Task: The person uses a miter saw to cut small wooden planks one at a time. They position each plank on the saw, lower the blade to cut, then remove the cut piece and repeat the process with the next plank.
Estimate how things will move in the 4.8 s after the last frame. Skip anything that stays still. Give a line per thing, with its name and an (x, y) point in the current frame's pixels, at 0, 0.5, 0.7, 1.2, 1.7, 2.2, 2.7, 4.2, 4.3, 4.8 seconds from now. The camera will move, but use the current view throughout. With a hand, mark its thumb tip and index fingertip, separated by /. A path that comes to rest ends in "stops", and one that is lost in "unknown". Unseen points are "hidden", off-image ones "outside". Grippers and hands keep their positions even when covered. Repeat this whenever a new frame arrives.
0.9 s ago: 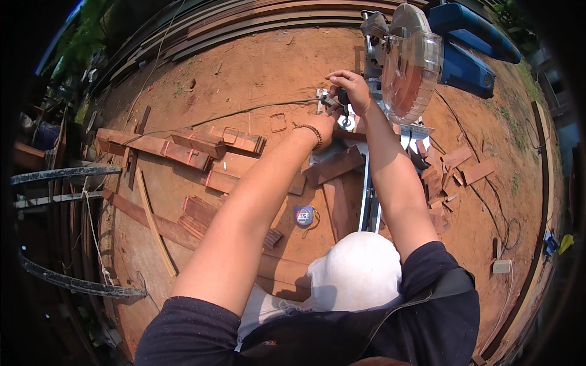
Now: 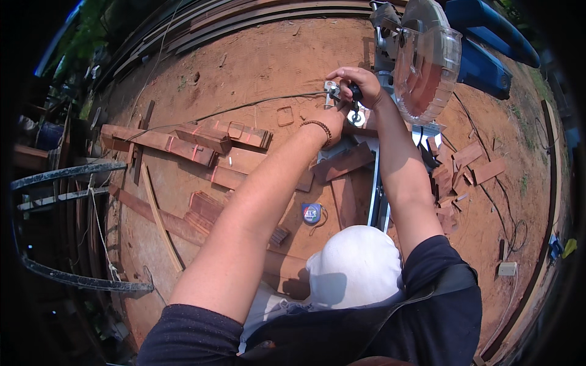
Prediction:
blue and silver miter saw: (425, 71) (425, 71) (425, 71) (425, 66) (430, 97) (425, 144) (426, 156) (421, 150) stops
short dark brown plank: (343, 163) (343, 163) (343, 163) (343, 163) (343, 163) (343, 163) (343, 163) (344, 165) (334, 177) (308, 186)
left hand: (332, 130)/(344, 111) (332, 132)/(338, 117) (335, 127)/(349, 104) (330, 150)/(330, 136) (347, 127)/(348, 112) (349, 121)/(351, 111) (349, 122)/(350, 110) (331, 183)/(335, 159) (325, 184)/(328, 164) (358, 181)/(353, 178)
right hand: (340, 70)/(331, 79) (355, 70)/(357, 73) (370, 143)/(369, 121) (478, 4)/(483, 23) (470, 75)/(490, 97) (463, 182)/(475, 179) (449, 206)/(463, 202) (447, 190)/(461, 197) (448, 190)/(462, 197) (443, 192)/(455, 192)

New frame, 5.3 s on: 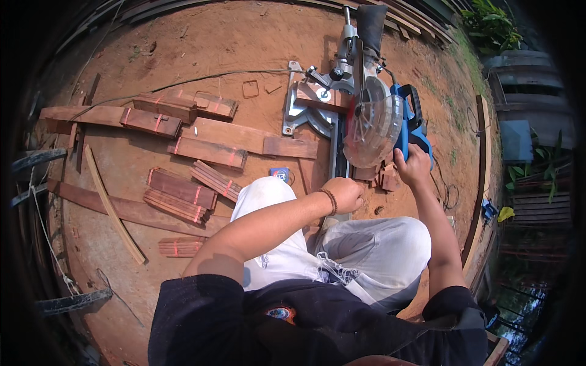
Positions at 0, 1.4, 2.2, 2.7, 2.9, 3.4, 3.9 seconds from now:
blue and silver miter saw: (374, 119) (371, 115) (369, 111) (369, 96) (369, 100) (398, 81) (398, 79)
left hand: (360, 201)/(353, 200) (347, 192)/(341, 191) (346, 190)/(341, 190) (341, 188)/(336, 187) (336, 188)/(333, 187) (333, 191)/(329, 191) (322, 208)/(318, 203)
right hand: (397, 150)/(404, 151) (392, 146)/(398, 143) (387, 143)/(395, 139) (387, 126)/(397, 127) (388, 132)/(398, 133) (456, 56)/(459, 65) (375, 128)/(373, 131)

